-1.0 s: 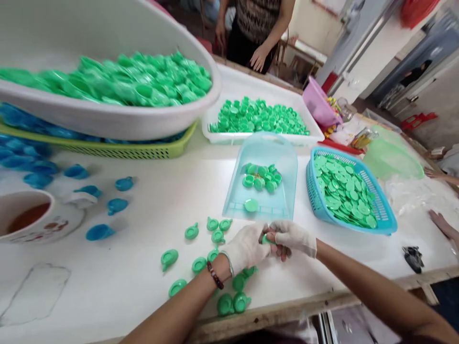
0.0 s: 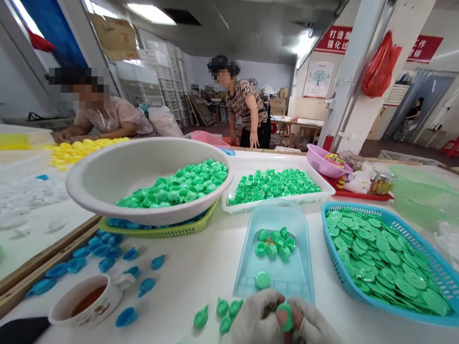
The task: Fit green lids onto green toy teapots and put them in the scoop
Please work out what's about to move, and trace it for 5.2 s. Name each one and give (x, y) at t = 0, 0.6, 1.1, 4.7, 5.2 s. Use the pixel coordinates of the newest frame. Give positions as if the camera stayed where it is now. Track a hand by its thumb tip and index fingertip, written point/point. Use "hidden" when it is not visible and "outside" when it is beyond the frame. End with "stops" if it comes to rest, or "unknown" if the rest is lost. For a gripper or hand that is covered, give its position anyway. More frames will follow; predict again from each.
green toy teapot: (285, 318) (303, 259) hidden hidden hidden
green toy teapot: (235, 308) (248, 309) (258, 310) hidden hidden
left hand: (283, 318)/(287, 314) (252, 285)/(248, 285) (249, 309)/(248, 320) unknown
right hand: (295, 309)/(287, 328) (312, 273)/(298, 291) (302, 300)/(297, 302) unknown

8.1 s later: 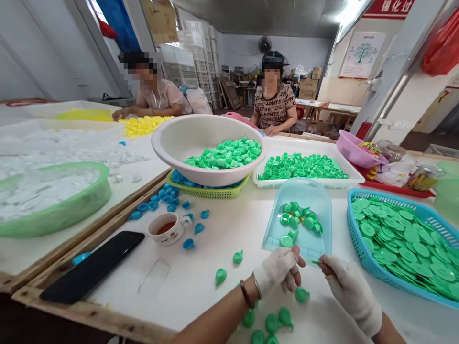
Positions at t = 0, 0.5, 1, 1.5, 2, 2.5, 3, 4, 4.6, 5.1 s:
round green lid: (316, 263) (299, 253) (296, 250) (307, 266) (310, 291) (303, 297) (301, 290) (306, 293) hidden hidden
green toy teapot: (302, 295) (302, 295) (302, 295) (302, 295) (302, 295) (306, 292) (310, 290) (305, 286) (309, 274) (311, 278)
left hand: (303, 256)/(306, 270) (301, 253)/(295, 248) (297, 248)/(290, 246) (304, 261)/(302, 263) (299, 289)/(302, 285) (299, 295)/(301, 299) (301, 296)/(296, 297) (300, 297)/(296, 286) (301, 287)/(300, 287) (302, 291)/(306, 284)
right hand: (324, 269)/(320, 274) (310, 195)/(311, 189) (274, 165)/(274, 161) (307, 258)/(308, 262) (315, 289)/(311, 284) (305, 297)/(303, 296) (305, 302)/(300, 302) (308, 317)/(309, 303) (375, 226)/(373, 223) (357, 252)/(349, 248)

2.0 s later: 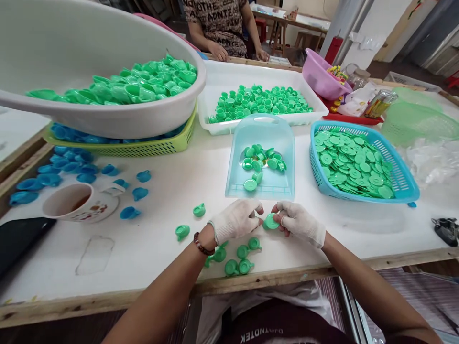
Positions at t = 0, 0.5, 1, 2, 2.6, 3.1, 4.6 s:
green toy teapot: (254, 245) (259, 235) (264, 227) (260, 224) (264, 214) (265, 217) (265, 238)
round green lid: hidden hidden hidden hidden hidden (304, 180) (288, 217)
left hand: (260, 224)/(264, 219) (261, 228)/(263, 230) (262, 228)/(259, 229) (262, 229)/(259, 221) (263, 221)/(263, 221) (264, 224)/(268, 217) (274, 231)/(274, 233)
right hand: (275, 219)/(273, 216) (268, 226)/(266, 226) (268, 229)/(264, 231) (271, 240)/(271, 229) (330, 157)/(329, 155) (312, 183)/(306, 180) (291, 215)/(289, 220)

